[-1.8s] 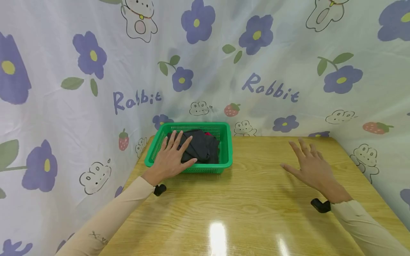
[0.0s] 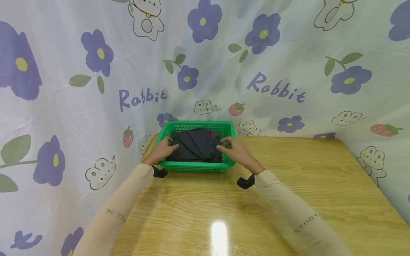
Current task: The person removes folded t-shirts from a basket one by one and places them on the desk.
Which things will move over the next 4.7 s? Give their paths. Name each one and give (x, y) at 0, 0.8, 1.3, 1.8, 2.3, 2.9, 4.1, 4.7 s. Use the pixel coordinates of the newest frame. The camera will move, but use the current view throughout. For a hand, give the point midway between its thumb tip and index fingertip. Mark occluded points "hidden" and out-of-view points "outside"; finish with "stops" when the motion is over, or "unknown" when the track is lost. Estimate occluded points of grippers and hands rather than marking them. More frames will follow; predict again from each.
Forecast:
folded charcoal black t-shirt: (194, 145) (193, 144) (193, 144) (191, 144) (191, 144) (193, 142) (206, 139) (222, 138)
left hand: (168, 143) (168, 141) (170, 142) (170, 141) (172, 141) (171, 139) (182, 136) (195, 135)
right hand: (212, 145) (206, 142) (201, 143) (197, 145) (197, 147) (199, 144) (214, 138) (228, 138)

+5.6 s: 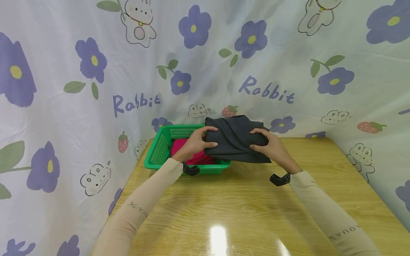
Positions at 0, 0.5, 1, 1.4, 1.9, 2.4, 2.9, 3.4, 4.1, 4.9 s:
folded charcoal black t-shirt: (236, 139) (249, 140) (260, 143) (268, 147) (270, 152) (269, 155) (274, 155) (280, 155) (286, 156) (285, 157)
left hand: (211, 137) (223, 138) (235, 141) (243, 145) (248, 148) (247, 152) (253, 152) (259, 152) (264, 154) (259, 156)
right hand: (244, 140) (257, 141) (268, 144) (275, 148) (275, 152) (274, 155) (280, 155) (287, 154) (292, 156) (296, 156)

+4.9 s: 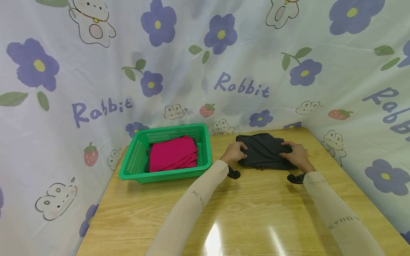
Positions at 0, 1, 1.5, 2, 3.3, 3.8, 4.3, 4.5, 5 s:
left hand: (241, 153) (221, 143) (198, 144) (180, 147) (150, 152) stops
right hand: (275, 149) (235, 139) (214, 143) (193, 147) (178, 151) (176, 152) stops

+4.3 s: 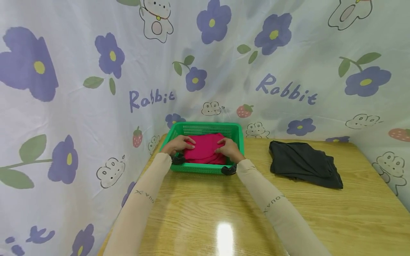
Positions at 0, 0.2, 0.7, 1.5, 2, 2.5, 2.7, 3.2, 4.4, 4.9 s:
folded bright pink t-shirt: (205, 149) (205, 149) (204, 148) (204, 149) (205, 149) (204, 147) (205, 147) (212, 146) (240, 150) (255, 154)
left hand: (188, 146) (188, 146) (187, 144) (187, 147) (188, 147) (187, 145) (188, 143) (193, 142) (217, 147) (231, 153)
right hand: (209, 147) (207, 147) (207, 145) (206, 147) (206, 146) (207, 144) (210, 141) (218, 140) (248, 147) (264, 153)

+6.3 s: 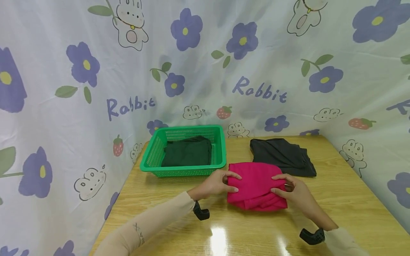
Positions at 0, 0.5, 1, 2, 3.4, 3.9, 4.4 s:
folded bright pink t-shirt: (256, 186) (253, 192) (252, 194) stops
left hand: (234, 187) (232, 193) (230, 194) (230, 195) (189, 154) (171, 144) (168, 143)
right hand: (266, 186) (263, 192) (262, 194) (262, 195) (224, 152) (201, 146) (191, 147)

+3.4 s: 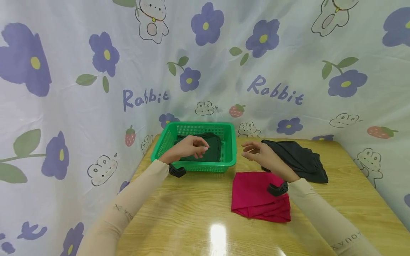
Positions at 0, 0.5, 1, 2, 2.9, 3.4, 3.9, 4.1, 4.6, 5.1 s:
folded dark green t-shirt: (199, 148) (199, 148) (199, 148) (197, 147) (197, 150) (197, 146) (200, 144) (203, 144) (213, 145) (226, 147)
left hand: (201, 149) (183, 138) (179, 137) (179, 145) (180, 146) (178, 142) (181, 140) (182, 139) (191, 143) (203, 146)
right hand: (236, 150) (212, 143) (202, 143) (203, 146) (201, 148) (203, 142) (210, 139) (213, 139) (224, 141) (237, 145)

